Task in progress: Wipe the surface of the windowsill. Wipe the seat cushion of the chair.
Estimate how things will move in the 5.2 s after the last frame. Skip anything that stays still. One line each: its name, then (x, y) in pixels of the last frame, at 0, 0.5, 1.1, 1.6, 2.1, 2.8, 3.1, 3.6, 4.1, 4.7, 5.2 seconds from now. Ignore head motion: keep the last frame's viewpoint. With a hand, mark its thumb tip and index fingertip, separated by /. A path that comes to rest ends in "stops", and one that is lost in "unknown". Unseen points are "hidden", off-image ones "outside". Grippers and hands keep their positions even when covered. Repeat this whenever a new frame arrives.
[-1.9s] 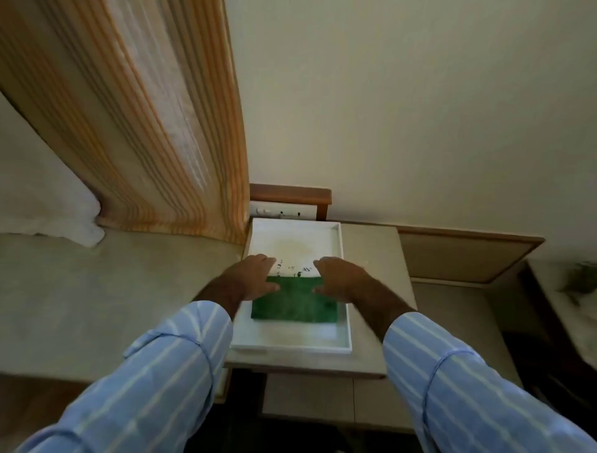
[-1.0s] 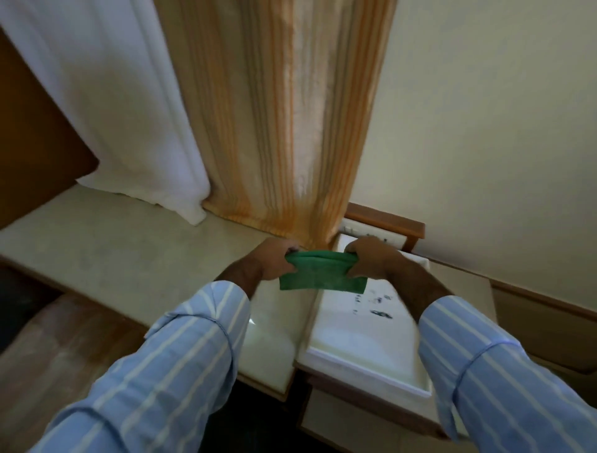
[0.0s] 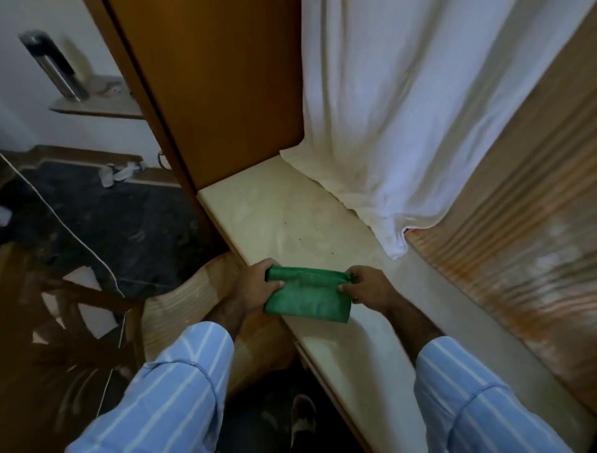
folded green cloth: (309, 293) (305, 270) (303, 243) (291, 203) (289, 226) (331, 257) (311, 207) (309, 243) (294, 224) (299, 243) (245, 269)
left hand: (283, 285)/(280, 274) (287, 254)/(283, 241) (314, 262)/(304, 244) (301, 215)/(291, 201) (295, 239)/(289, 224) (328, 274)/(332, 253) (317, 220)/(310, 206) (309, 261)/(309, 242) (303, 239)/(293, 222) (282, 236)/(272, 214) (227, 275)/(227, 266)
right hand: (342, 288)/(347, 285) (337, 258)/(346, 274) (356, 259)/(365, 244) (358, 260)/(366, 245) (357, 259)/(366, 244) (363, 258)/(365, 244) (363, 258)/(366, 243) (363, 257)/(366, 243) (362, 257)/(364, 243) (311, 254)/(318, 254) (262, 273)/(262, 269)

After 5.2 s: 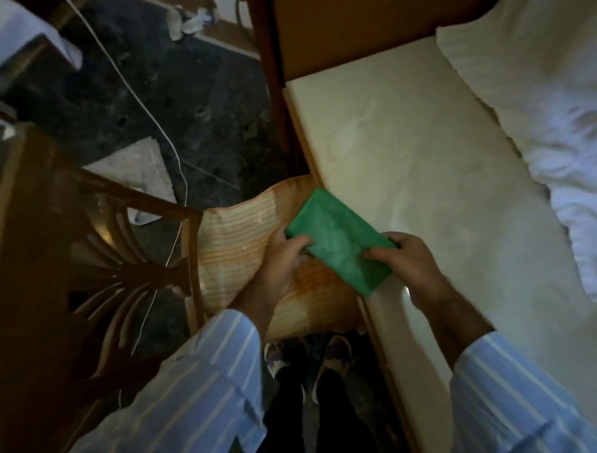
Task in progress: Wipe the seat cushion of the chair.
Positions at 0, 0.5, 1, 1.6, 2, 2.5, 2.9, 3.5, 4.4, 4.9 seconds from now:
folded green cloth: (340, 241) (243, 282) (255, 229) (252, 208) (275, 246) (257, 290) (234, 225) (279, 328) (243, 293) (251, 307)
left hand: (312, 243)/(313, 227) (217, 293)/(215, 282) (238, 234)/(232, 233) (259, 223)/(259, 209) (274, 261)/(282, 250) (238, 294)/(245, 286) (236, 237)/(235, 218) (267, 343)/(273, 329) (245, 315)/(247, 296) (236, 309)/(227, 302)
right hand: (364, 256)/(365, 251) (269, 280)/(275, 267) (271, 221)/(278, 215) (301, 218)/(307, 202) (303, 218)/(305, 203) (297, 222)/(302, 206) (285, 235)/(288, 218) (286, 235)/(289, 219) (286, 235)/(288, 219) (271, 251)/(275, 242)

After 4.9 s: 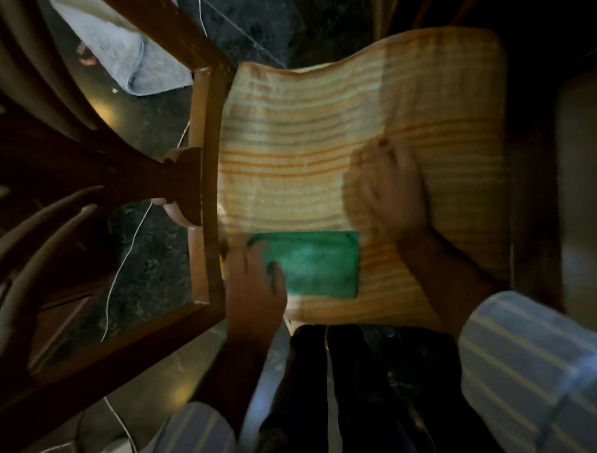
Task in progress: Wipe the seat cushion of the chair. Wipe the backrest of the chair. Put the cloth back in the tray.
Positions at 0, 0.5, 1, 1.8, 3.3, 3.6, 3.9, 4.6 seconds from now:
folded green cloth: (303, 264) (305, 253) (159, 34) hidden hidden hidden hidden hidden
left hand: (277, 263)/(263, 246) (284, 250)/(268, 246) outside unknown
right hand: (360, 172)/(367, 157) (319, 261)/(321, 229) (231, 36)/(237, 28) unknown

